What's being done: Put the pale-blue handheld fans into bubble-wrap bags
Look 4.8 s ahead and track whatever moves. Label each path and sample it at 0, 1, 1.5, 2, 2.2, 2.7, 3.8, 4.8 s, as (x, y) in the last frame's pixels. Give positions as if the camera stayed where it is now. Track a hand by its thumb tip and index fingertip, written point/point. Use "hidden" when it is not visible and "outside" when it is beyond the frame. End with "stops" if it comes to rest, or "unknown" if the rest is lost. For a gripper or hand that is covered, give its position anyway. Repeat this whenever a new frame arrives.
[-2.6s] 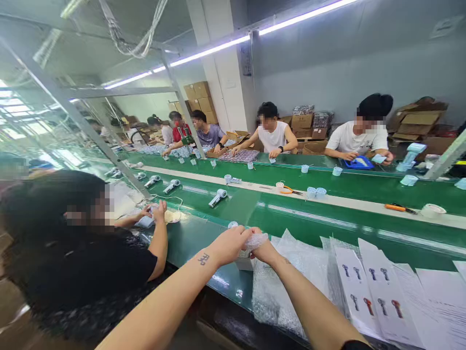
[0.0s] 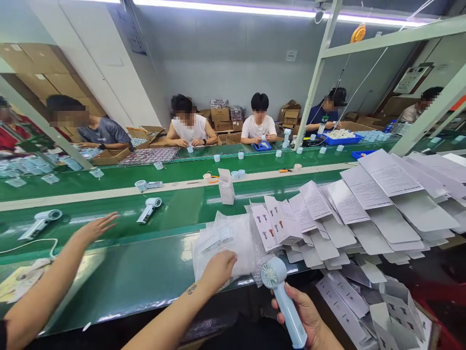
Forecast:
white fan carton: (267, 227) (267, 227) (267, 227) (267, 227) (267, 227) (275, 225) (159, 280) (165, 274)
pale-blue handheld fan: (284, 299) (269, 258) (269, 263) (265, 264) (263, 247) (231, 236) hidden (160, 270)
bubble-wrap bag: (232, 248) (246, 239) (256, 250) (266, 259) (265, 245) (228, 232) hidden (158, 269)
left hand: (233, 259)/(235, 264) (243, 242)/(247, 241) (252, 261)/(257, 262) (246, 255)/(251, 256) (254, 261)/(249, 229) (223, 235)/(212, 228) unknown
right hand: (285, 284)/(275, 290) (267, 247)/(264, 243) (264, 249)/(268, 251) (277, 252)/(280, 262) (275, 234)/(273, 243) (276, 207)/(280, 202) (156, 286)/(153, 262) (170, 289)/(156, 261)

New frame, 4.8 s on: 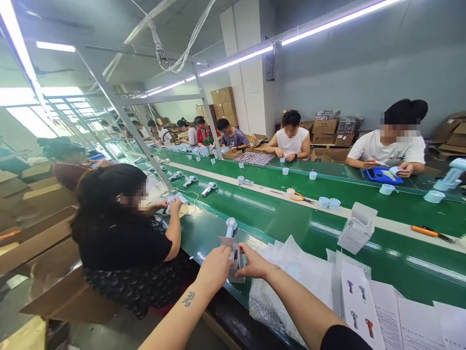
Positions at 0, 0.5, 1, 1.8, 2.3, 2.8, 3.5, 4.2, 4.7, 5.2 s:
white fan carton: (237, 261) (240, 222) (283, 202) (301, 205) stops
pale-blue handheld fan: (236, 257) (241, 226) hidden hidden hidden hidden hidden hidden hidden hidden
pale-blue handheld fan: (230, 229) (230, 229) (229, 226) outside outside outside outside outside outside outside
bubble-wrap bag: (235, 256) (241, 225) hidden hidden hidden hidden hidden hidden hidden hidden
bubble-wrap bag: hidden hidden hidden (303, 293) (316, 303) (327, 311) (333, 300) (311, 271) (314, 275) (312, 282)
left hand: (231, 264)/(232, 258) (221, 241)/(224, 237) (230, 238)/(228, 239) (293, 306)/(288, 311) outside outside (312, 260)/(307, 258) (329, 321)/(330, 301) (325, 305)/(325, 310) (309, 294)/(304, 295)
right hand: (236, 278)/(235, 246) (244, 240)/(245, 220) (284, 212)/(286, 198) outside outside outside outside outside outside outside/(321, 329)

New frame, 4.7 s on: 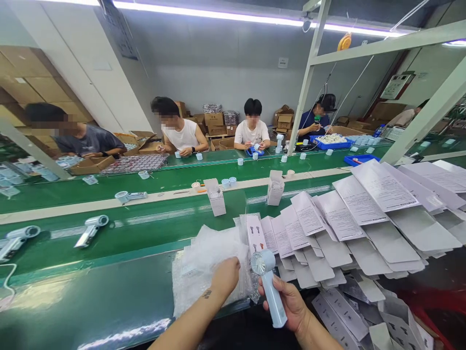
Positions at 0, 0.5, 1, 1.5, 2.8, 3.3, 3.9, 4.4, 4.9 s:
white fan carton: (256, 235) (256, 235) (256, 235) (256, 235) (256, 235) (254, 239) (241, 253) (185, 277) (73, 330)
pale-blue handheld fan: (269, 286) (239, 301) (232, 339) outside outside (165, 319) (140, 227) (109, 277) outside
bubble-wrap bag: (226, 251) (218, 260) (192, 271) (189, 298) outside (166, 312) (132, 225) (102, 277) outside
left hand: (237, 266)/(239, 269) (216, 272)/(216, 276) (173, 337)/(188, 334) outside unknown
right hand: (273, 281)/(265, 279) (241, 308)/(233, 289) (223, 334)/(220, 301) outside/(211, 340) outside (247, 234)/(255, 229) (252, 274)/(237, 229) (204, 293)/(186, 268) outside/(58, 319)

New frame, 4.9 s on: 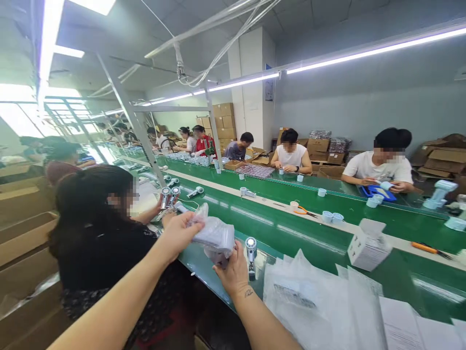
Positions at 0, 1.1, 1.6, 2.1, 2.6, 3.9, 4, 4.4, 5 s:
white fan carton: (221, 257) (206, 268) (211, 264) (222, 263) (224, 266) (221, 251) (224, 241) (295, 209) (308, 219)
pale-blue handheld fan: (213, 234) (201, 244) (200, 244) (210, 243) (217, 242) (234, 251) (235, 251) hidden hidden
pale-blue handheld fan: (251, 257) (251, 257) (251, 257) (251, 257) (251, 257) (251, 257) (251, 257) (248, 256) (271, 240)
bubble-wrap bag: (211, 232) (200, 242) (199, 243) (209, 242) (216, 240) (234, 251) (235, 251) hidden hidden
left hand: (207, 223)/(203, 222) (192, 238)/(191, 241) (187, 236)/(191, 238) (189, 246)/(201, 245) (201, 239)/(207, 244) unknown
right hand: (218, 268)/(229, 246) (215, 281)/(213, 246) (217, 274)/(213, 247) (225, 278)/(228, 245) (232, 280)/(228, 248) (225, 267)/(229, 246) (226, 259)/(232, 239) (288, 216)/(303, 212) (290, 235)/(296, 234)

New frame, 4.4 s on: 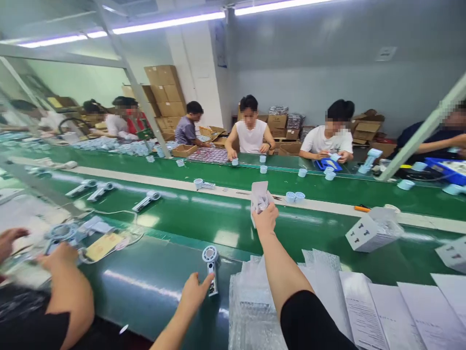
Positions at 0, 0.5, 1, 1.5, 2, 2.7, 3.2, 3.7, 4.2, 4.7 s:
white fan carton: (260, 202) (274, 211) stops
pale-blue handheld fan: (211, 268) (238, 251) (298, 289) (382, 342) (329, 318) outside outside outside outside outside
bubble-wrap bag: hidden (310, 302) (329, 284) (347, 270) (295, 299) (295, 312) (299, 319) (320, 337) outside outside
left hand: (209, 273)/(200, 277) (248, 285)/(241, 282) (323, 246)/(319, 244) (335, 237)/(321, 238) (291, 272)/(282, 257) outside outside/(292, 332) outside outside outside
right hand: (253, 213)/(269, 204) (255, 253)/(262, 242) unknown

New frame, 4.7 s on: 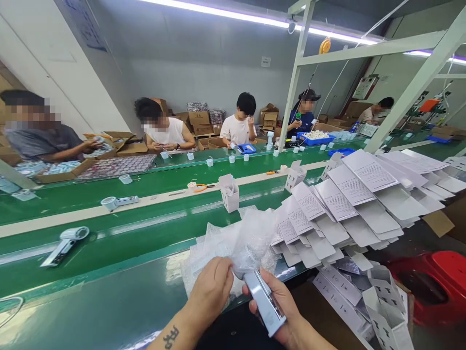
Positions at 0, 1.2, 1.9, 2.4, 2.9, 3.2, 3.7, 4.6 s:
white fan carton: hidden hidden (319, 147) (243, 212) (246, 209) (234, 202) (136, 302) (120, 315)
pale-blue handheld fan: (259, 294) (295, 259) (258, 216) (240, 196) (241, 197) (219, 187) (80, 300) (126, 313)
bubble-wrap bag: (249, 243) (273, 237) (251, 209) (239, 194) (240, 196) (218, 185) (75, 302) (125, 313)
right hand: (260, 266)/(250, 276) (298, 233)/(288, 232) (319, 176)/(312, 177) (253, 218)/(251, 221) (248, 220)/(244, 197) (232, 209)/(226, 193) (126, 315)/(108, 274) (135, 342)/(124, 310)

